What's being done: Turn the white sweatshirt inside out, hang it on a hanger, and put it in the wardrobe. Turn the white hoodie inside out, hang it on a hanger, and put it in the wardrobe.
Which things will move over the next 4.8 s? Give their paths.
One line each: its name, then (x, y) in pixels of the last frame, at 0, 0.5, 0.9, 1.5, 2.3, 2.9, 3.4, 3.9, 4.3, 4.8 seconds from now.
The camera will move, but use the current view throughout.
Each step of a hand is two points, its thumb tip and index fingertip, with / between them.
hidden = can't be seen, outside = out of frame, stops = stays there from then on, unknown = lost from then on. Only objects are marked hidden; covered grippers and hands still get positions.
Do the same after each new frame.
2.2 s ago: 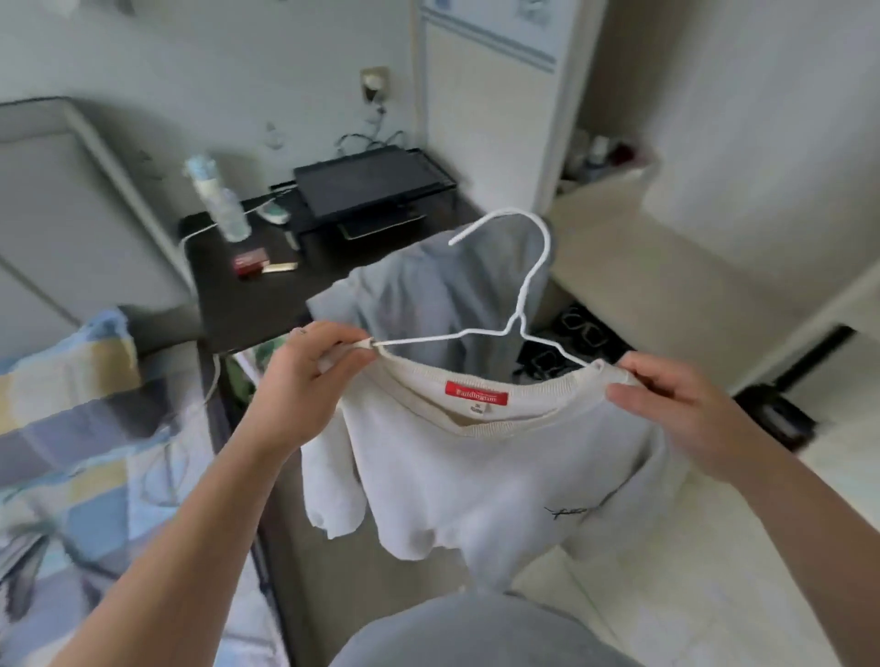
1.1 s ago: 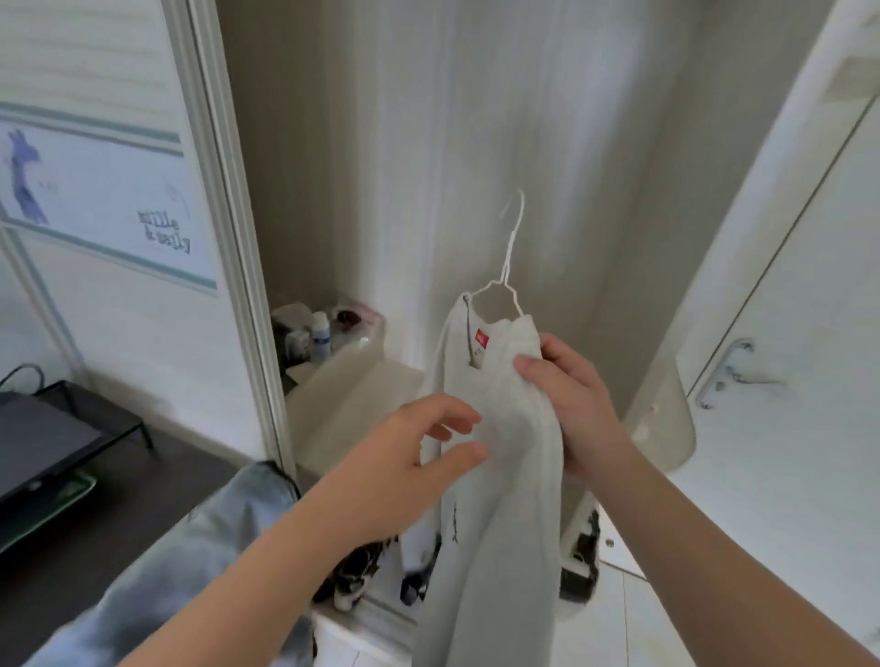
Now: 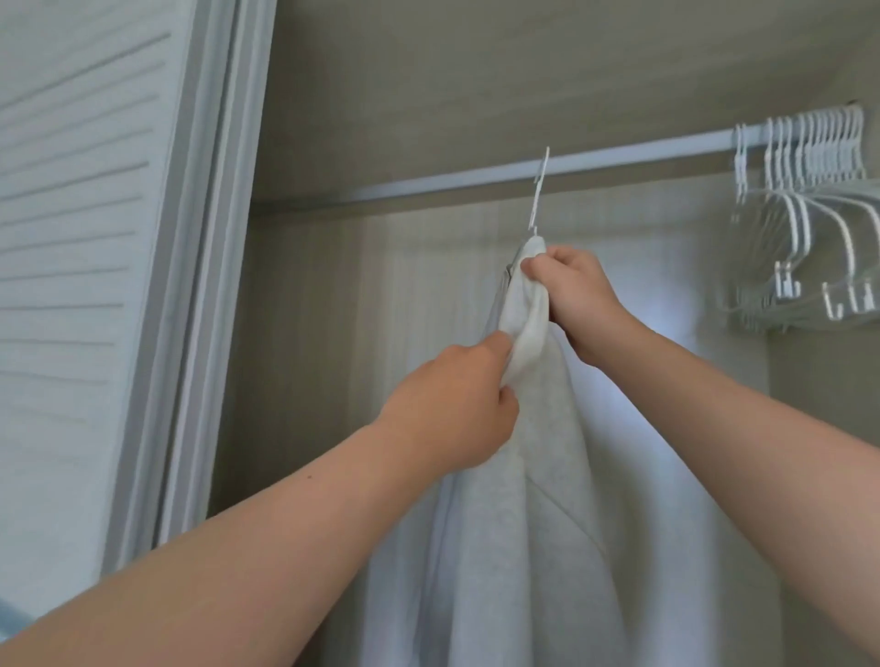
white sweatshirt with red neck label: (520, 502) (523, 402) (530, 393) (542, 415) (417, 431) (279, 425) (235, 447) (299, 502) (299, 502) hidden
white wire hanger: (532, 231) (524, 217) (545, 197) (545, 224) (417, 240) (291, 253) (280, 265) (288, 270) hidden hidden
left hand: (502, 383)/(490, 385) (495, 344)/(491, 338) (510, 326)/(503, 321) (494, 376)/(491, 353) (368, 398)/(378, 379) (262, 380)/(261, 366) (236, 380)/(236, 367) (306, 457)/(284, 436) outside unknown
right hand: (523, 266)/(519, 270) (513, 253)/(516, 255) (533, 232)/(546, 239) (511, 254)/(534, 258) (433, 286)/(431, 293) (294, 293)/(286, 290) (259, 300)/(259, 293) (336, 410)/(339, 374) outside/(207, 593) unknown

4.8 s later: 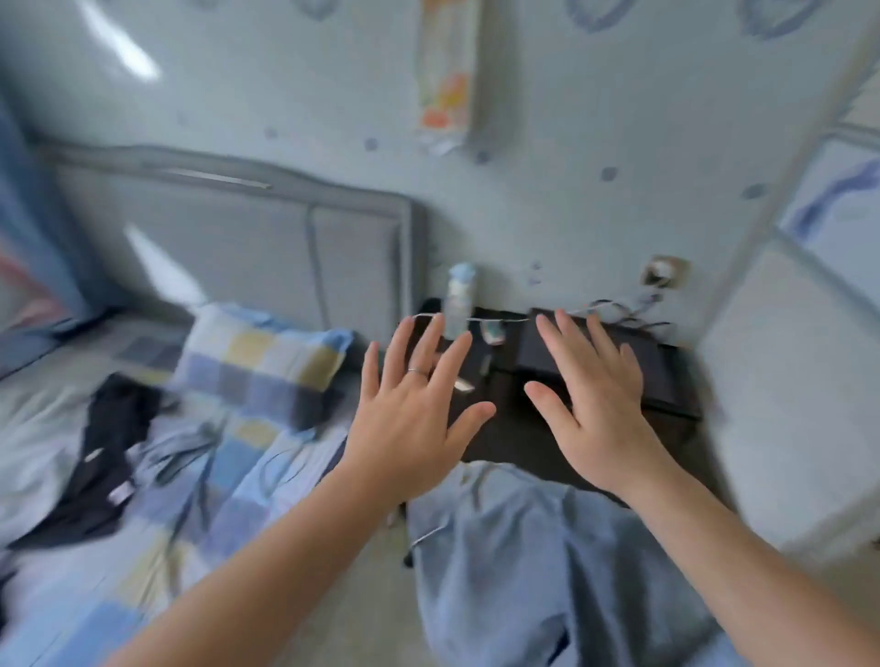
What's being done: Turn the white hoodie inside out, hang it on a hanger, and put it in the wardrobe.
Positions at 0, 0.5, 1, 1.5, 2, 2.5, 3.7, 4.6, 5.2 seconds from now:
white hoodie with blue letters: (34, 454) (34, 454) (34, 454) (34, 454) (34, 454) (34, 454) outside outside outside
left hand: (488, 399)/(463, 332) outside outside outside outside outside (60, 446)/(34, 444) (27, 484)/(39, 490) outside
right hand: (531, 380)/(537, 318) (109, 505)/(92, 452) outside (3, 433)/(6, 410) outside (8, 392)/(5, 379) (49, 408)/(62, 394) (67, 412)/(70, 420) outside

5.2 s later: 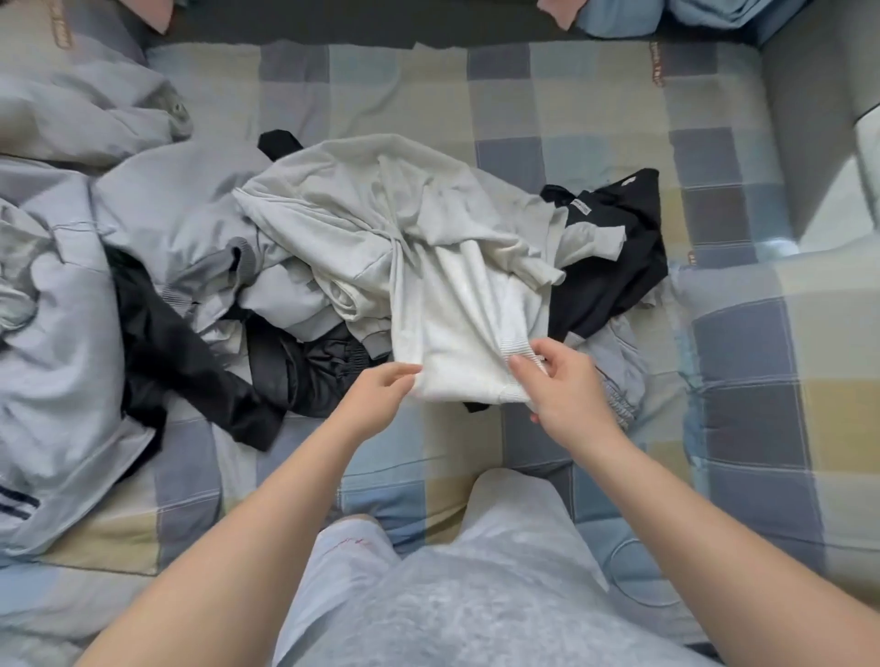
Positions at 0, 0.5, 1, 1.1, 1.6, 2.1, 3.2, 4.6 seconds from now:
white hoodie with blue letters: (419, 261) (363, 305) (419, 365) (434, 407) outside outside outside outside
left hand: (412, 374)/(425, 369) (390, 424)/(402, 427) (463, 551)/(462, 556) (529, 664)/(516, 649) outside unknown
right hand: (512, 355)/(516, 375) (373, 525)/(366, 513) (480, 563)/(502, 501) (503, 619)/(527, 540) outside outside unknown

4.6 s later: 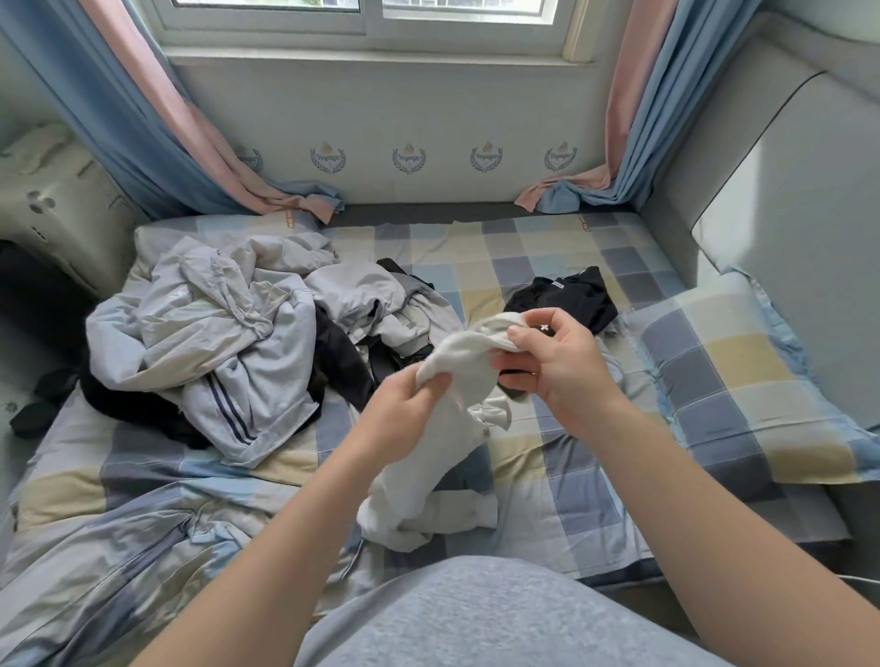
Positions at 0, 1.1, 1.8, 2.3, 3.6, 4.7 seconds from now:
white hoodie with blue letters: (440, 433) (402, 439) (497, 425) (451, 406) (513, 386) (406, 460)
left hand: (446, 374)/(457, 390) (356, 294)/(365, 318) (510, 394)/(491, 366) (430, 326)/(412, 361) (479, 438)/(461, 404) (391, 374)/(433, 342)
right hand: (511, 330)/(514, 324) (465, 395)/(492, 398) (495, 280)/(496, 293) (512, 271)/(519, 290) (522, 314)/(519, 305) (418, 423)/(423, 376)

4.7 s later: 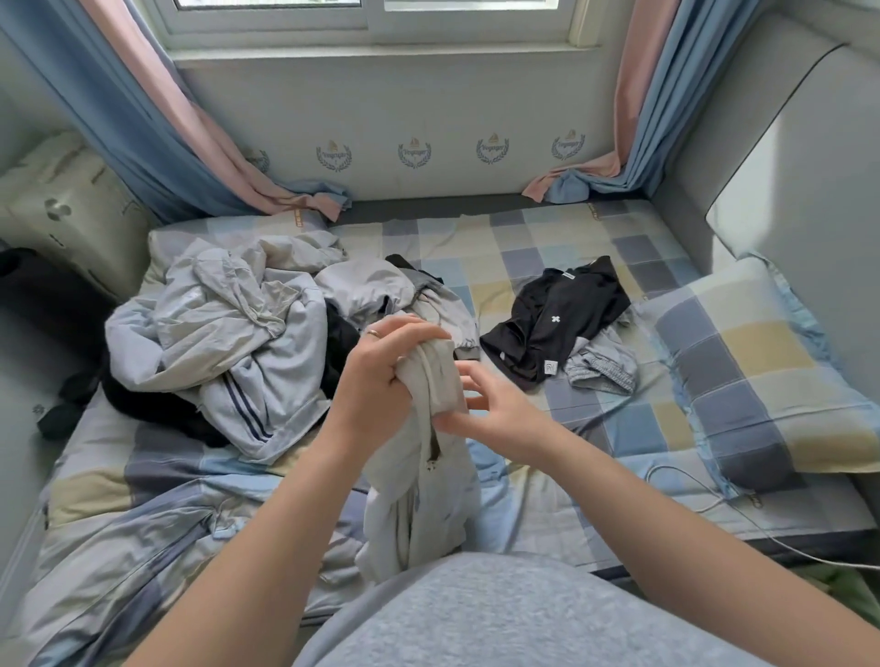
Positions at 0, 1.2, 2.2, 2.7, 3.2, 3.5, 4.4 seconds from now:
white hoodie with blue letters: (419, 454) (466, 453) (468, 477) (480, 480) (472, 388) (527, 341) outside
left hand: (402, 369)/(443, 336) (417, 411)/(422, 407) (415, 419)/(429, 453) (411, 494)/(406, 491) (404, 315)/(416, 281) (464, 311)/(447, 262) (666, 602)/(683, 613)
right hand: (431, 417)/(435, 371) (558, 435)/(550, 428) (555, 477)/(553, 480) (552, 449)/(537, 466) (599, 311)/(596, 315) (703, 260)/(685, 247) outside

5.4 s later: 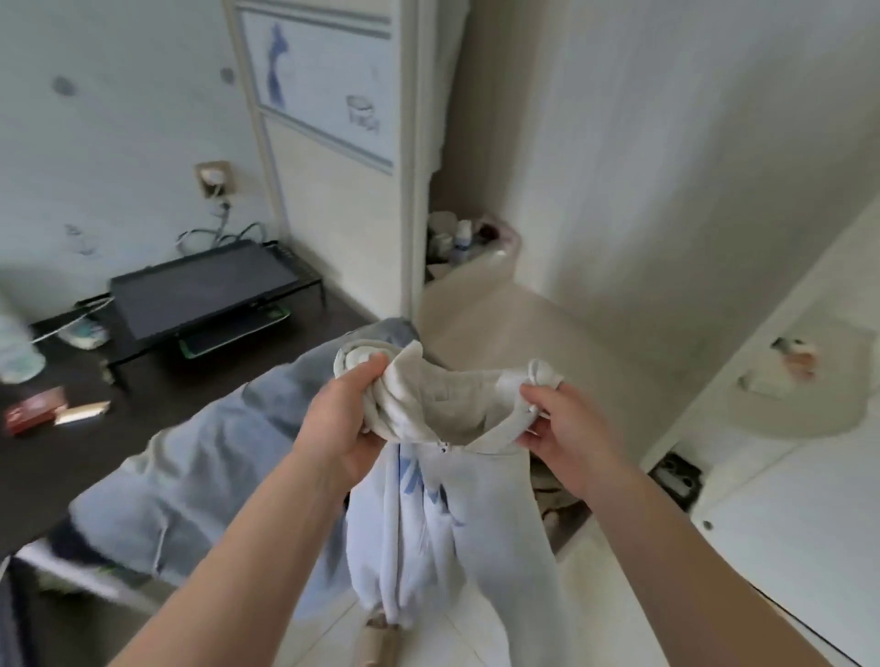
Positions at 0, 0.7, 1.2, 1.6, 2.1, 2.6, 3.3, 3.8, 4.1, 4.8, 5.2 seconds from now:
white hoodie with blue letters: (454, 488) (536, 151) outside outside outside outside outside outside outside hidden hidden
left hand: (380, 359)/(400, 367) outside outside outside outside outside outside unknown
right hand: (517, 392)/(513, 383) outside outside outside outside outside outside unknown

